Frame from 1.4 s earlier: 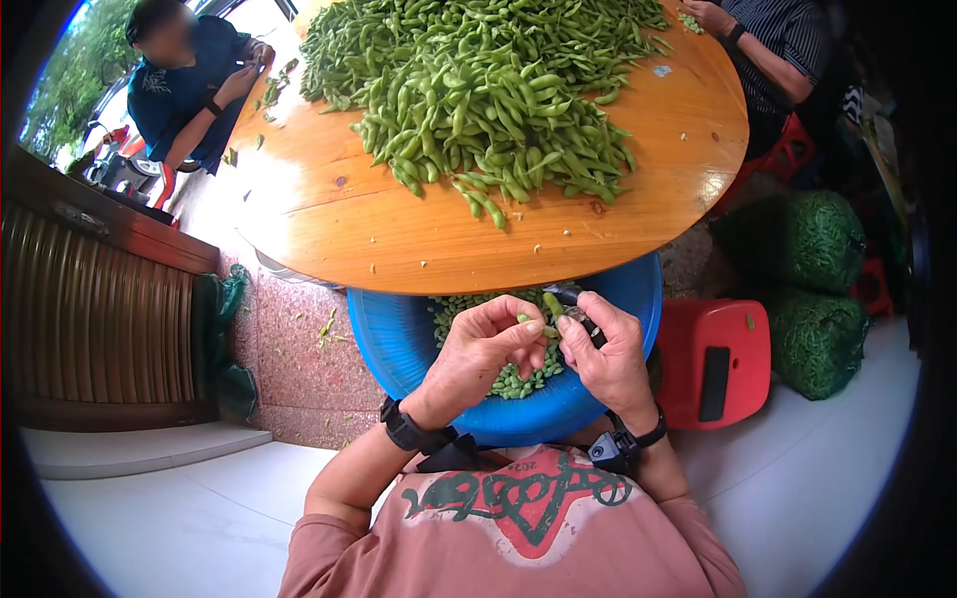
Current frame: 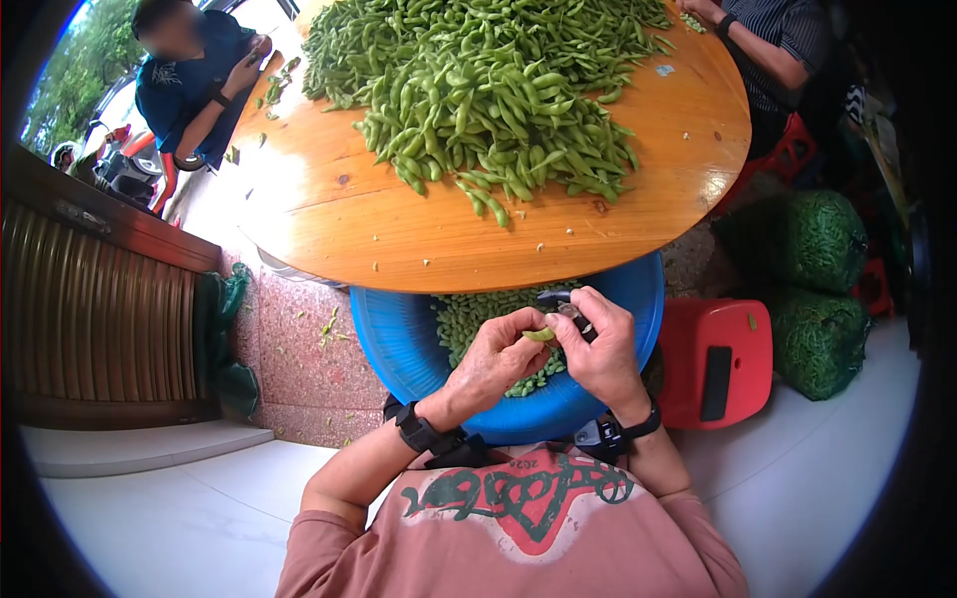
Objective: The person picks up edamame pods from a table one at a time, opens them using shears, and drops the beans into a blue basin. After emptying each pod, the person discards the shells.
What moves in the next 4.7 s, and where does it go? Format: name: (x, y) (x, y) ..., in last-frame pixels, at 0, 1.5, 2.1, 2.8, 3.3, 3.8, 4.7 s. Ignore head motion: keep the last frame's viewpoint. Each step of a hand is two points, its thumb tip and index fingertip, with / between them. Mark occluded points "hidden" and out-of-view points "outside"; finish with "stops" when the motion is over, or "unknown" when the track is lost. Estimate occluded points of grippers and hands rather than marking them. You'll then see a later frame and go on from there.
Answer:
small black shears: (571, 311) (568, 303) (569, 333) (553, 308) (552, 309) (550, 315) (688, 321)
green edamame pod: hidden (553, 296) (544, 325) (537, 306) (534, 297) (532, 303) (656, 312)
left hand: (544, 338)/(556, 339) (539, 307)/(538, 311) (555, 331)/(545, 321) (527, 318)/(549, 286) (534, 305)/(549, 307) (530, 308)/(546, 316) (532, 355)/(547, 348)
right hand: (552, 318)/(560, 306) (565, 312)/(550, 303) (554, 343)/(550, 334) (548, 324)/(550, 309) (551, 320)/(551, 302) (545, 327)/(547, 312) (668, 324)/(662, 326)

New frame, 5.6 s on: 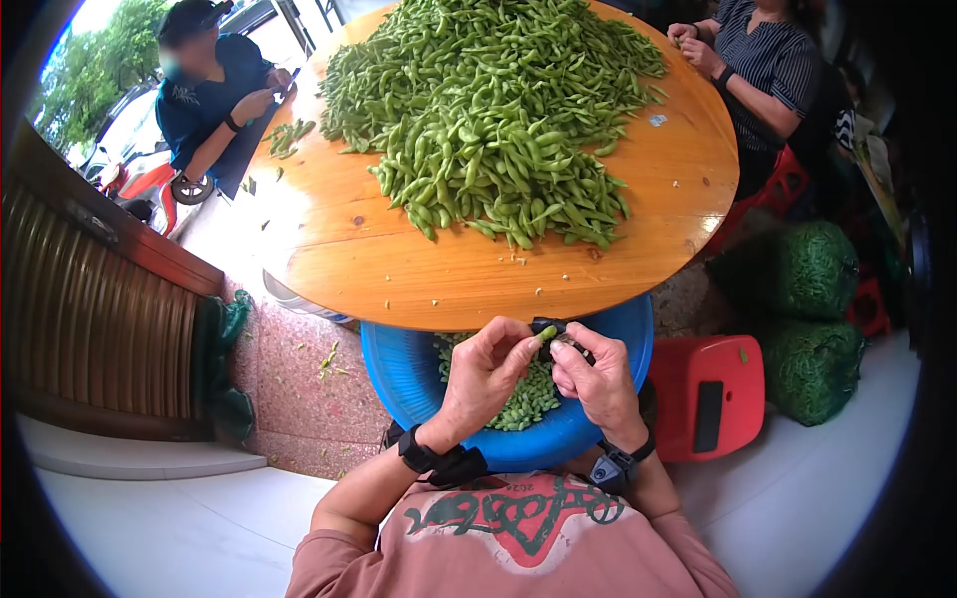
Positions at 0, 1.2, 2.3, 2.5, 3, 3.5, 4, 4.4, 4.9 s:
small black shears: (561, 335) (565, 362) (559, 372) (552, 362) (540, 353) (541, 347) (557, 351) (567, 351) (700, 371)
green edamame pod: (544, 335) (550, 369) (536, 365) (534, 357) (528, 348) (528, 350) (539, 341) (541, 343) (670, 375)
left hand: (537, 342)/(531, 345) (532, 368)/(537, 352) (530, 368)/(536, 356) (528, 354)/(547, 345) (524, 348)/(545, 345) (523, 356)/(547, 338) (534, 346)/(542, 349) (535, 353)/(545, 346) (524, 349)/(533, 345)
right hand: (555, 346)/(548, 348) (564, 369)/(556, 372) (547, 380)/(548, 375) (546, 368)/(545, 362) (533, 380)/(536, 365) (539, 371)/(538, 359) (554, 359)/(556, 349) (555, 356)/(557, 349) (694, 377)/(691, 367)

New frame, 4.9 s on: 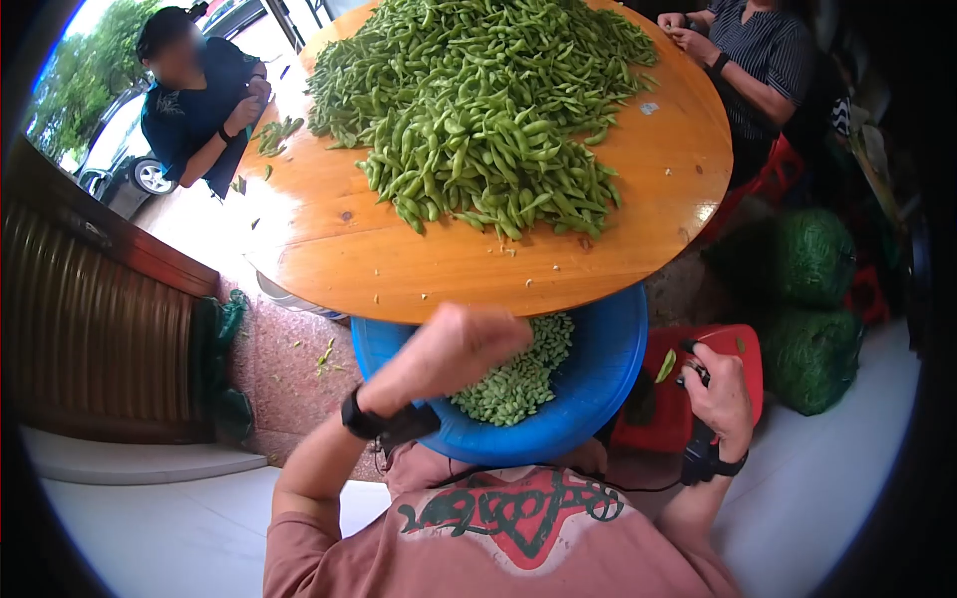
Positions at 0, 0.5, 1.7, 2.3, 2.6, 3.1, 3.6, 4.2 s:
small black shears: (695, 362) (657, 346) (561, 333) (558, 338) (543, 336) (545, 339) (638, 332) (580, 323)
green edamame pod: hidden hidden (544, 349) (531, 342) (526, 335) (520, 340) (609, 335) hidden
green edamame pod: hidden hidden (473, 252) (473, 252) (473, 252) (473, 252) (473, 252) (531, 299)
left hand: (514, 341)/(523, 337) (470, 240)/(468, 236) (525, 352)/(534, 353) (526, 342)/(533, 365) (530, 343)/(537, 355) (526, 348)/(537, 346) (533, 377)/(540, 375) (518, 297)/(514, 314)
right hand: (690, 367)/(687, 357) (652, 349)/(653, 341) (562, 345)/(546, 342) (548, 351)/(544, 344) (542, 347)/(542, 336) (544, 348)/(545, 339) (627, 344)/(628, 343) (575, 335)/(567, 334)

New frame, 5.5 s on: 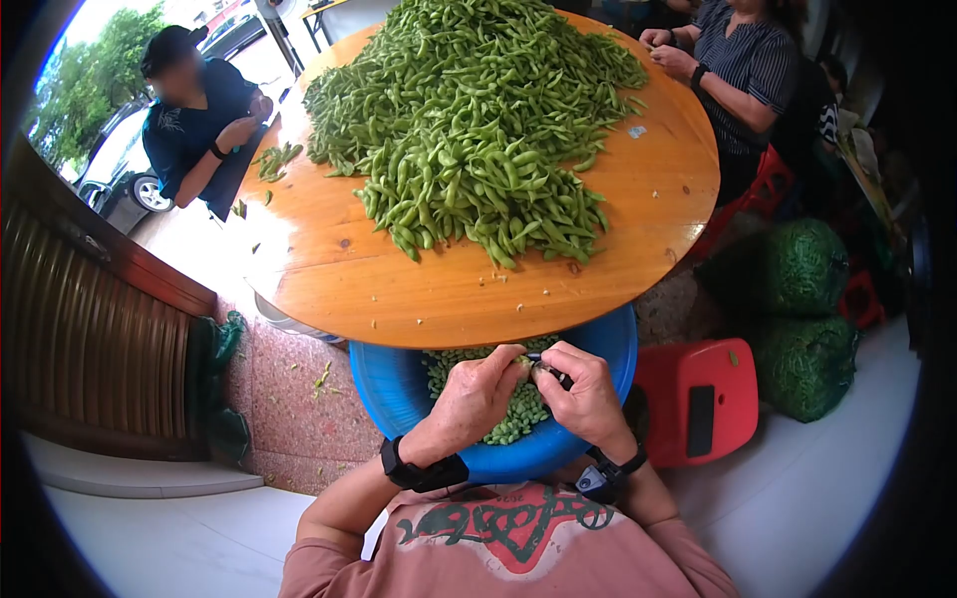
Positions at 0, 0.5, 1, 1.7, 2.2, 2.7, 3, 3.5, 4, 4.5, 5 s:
small black shears: (547, 368) (530, 360) (683, 373) (600, 351) (555, 341) (555, 349) (549, 361) (544, 370) (548, 366) (532, 367) (570, 348)
green edamame pod: (523, 362) (510, 356) (663, 368) hidden hidden hidden hidden hidden hidden hidden hidden
green edamame pod: hidden hidden hidden hidden (534, 331) (535, 343) (535, 371) (521, 369) (517, 369) (506, 372) (536, 356)
left hand: (522, 364)/(522, 354) (514, 365)/(529, 355) (506, 369)/(519, 358) (478, 262)/(481, 245) (524, 341)/(519, 337) (523, 356)/(517, 353) (519, 368)/(525, 348) (517, 372)/(520, 355) (500, 357)/(515, 354) (498, 358)/(511, 355) (514, 371)/(526, 355)
right hand: (539, 374)/(537, 363) (525, 365)/(526, 355) (672, 376)/(673, 373) (594, 355)/(590, 347) (543, 344)/(527, 343) (546, 354)/(533, 356) (549, 366)/(535, 368) (533, 379)/(534, 370) (522, 382)/(536, 359) (523, 383)/(525, 365) (561, 363)/(563, 353)

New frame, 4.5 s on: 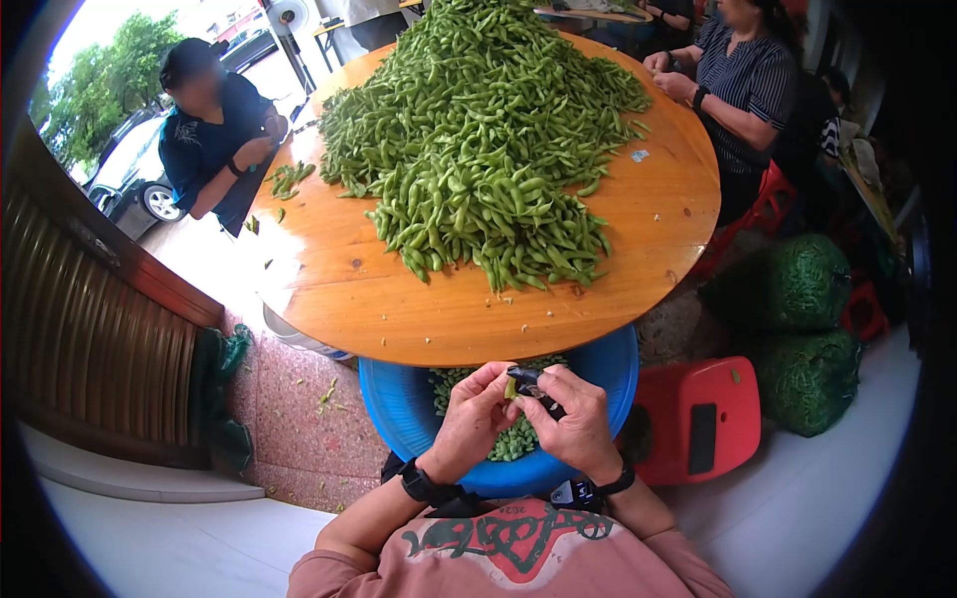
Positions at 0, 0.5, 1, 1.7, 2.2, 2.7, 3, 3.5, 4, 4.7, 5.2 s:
small black shears: (535, 384) (572, 366) (704, 393) (597, 382) (556, 351) (552, 366) (550, 366) (544, 376) (537, 390) (524, 384) (572, 378)
green edamame pod: (510, 389) (539, 374) hidden hidden hidden hidden hidden hidden hidden hidden hidden
green edamame pod: hidden hidden hidden hidden (536, 347) (537, 365) (534, 365) (538, 382) (515, 392) (507, 384) (547, 383)
left hand: (503, 375)/(515, 373) (518, 388)/(530, 373) (435, 237)/(424, 238) (411, 241)/(406, 230) (529, 360)/(524, 352) (528, 381)/(517, 377) (524, 380)/(513, 379) (525, 395)/(527, 376) (515, 393)/(523, 383) (512, 398)/(521, 393) (523, 410)/(536, 389)
right hand: (526, 399)/(528, 382) (563, 380)/(565, 371) (691, 395)/(702, 393) (586, 389)/(591, 381) (548, 363)/(535, 356) (545, 374)/(534, 368) (545, 382)/(532, 376) (548, 384)/(533, 387) (531, 394)/(531, 390) (523, 390)/(524, 385) (570, 391)/(564, 387)

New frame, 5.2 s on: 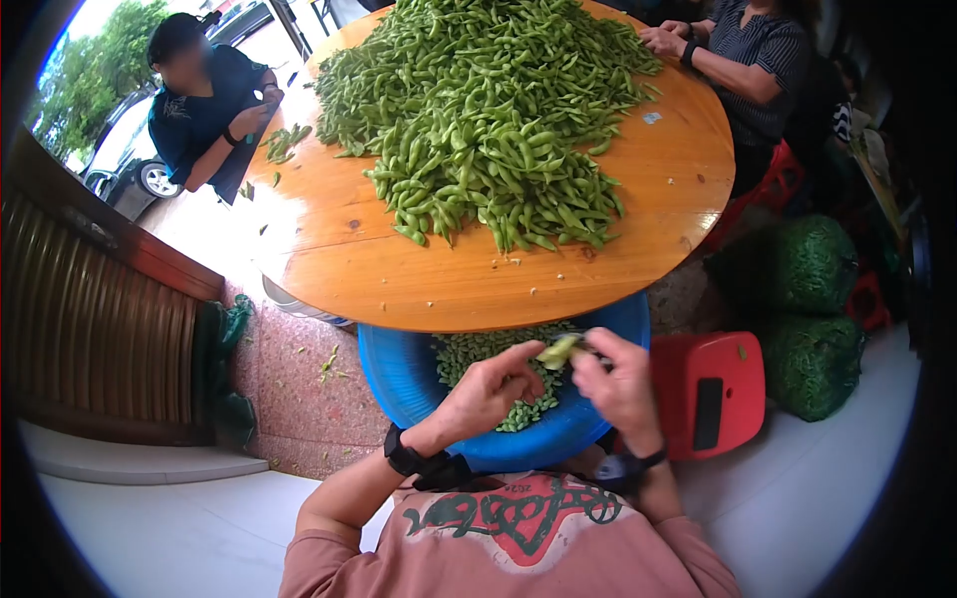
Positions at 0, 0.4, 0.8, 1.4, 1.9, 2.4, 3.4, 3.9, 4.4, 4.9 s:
small black shears: (585, 347) (698, 364) (618, 343) (588, 344) (561, 325) (564, 340) (537, 353) (528, 352) (557, 351) (703, 366)
green edamame pod: hidden hidden hidden (488, 236) (543, 316) (542, 332) (522, 347) (516, 353) (532, 351) (656, 391)
left hand: (532, 380)/(545, 357) (480, 228)/(495, 218) (473, 242)/(489, 227) (489, 243)/(490, 229) (536, 331)/(523, 332) (537, 347)/(523, 351) (517, 347)/(535, 337) (517, 357)/(536, 354) (524, 351)/(537, 359) (512, 283)/(533, 273)
right hand: (582, 360)/(576, 356) (693, 369)/(691, 358) (614, 351)/(613, 346) (581, 351)/(580, 349) (555, 333)/(538, 326) (554, 348)/(539, 343) (533, 360)/(532, 352) (525, 377)/(525, 366) (548, 354)/(546, 361) (700, 372)/(700, 364)

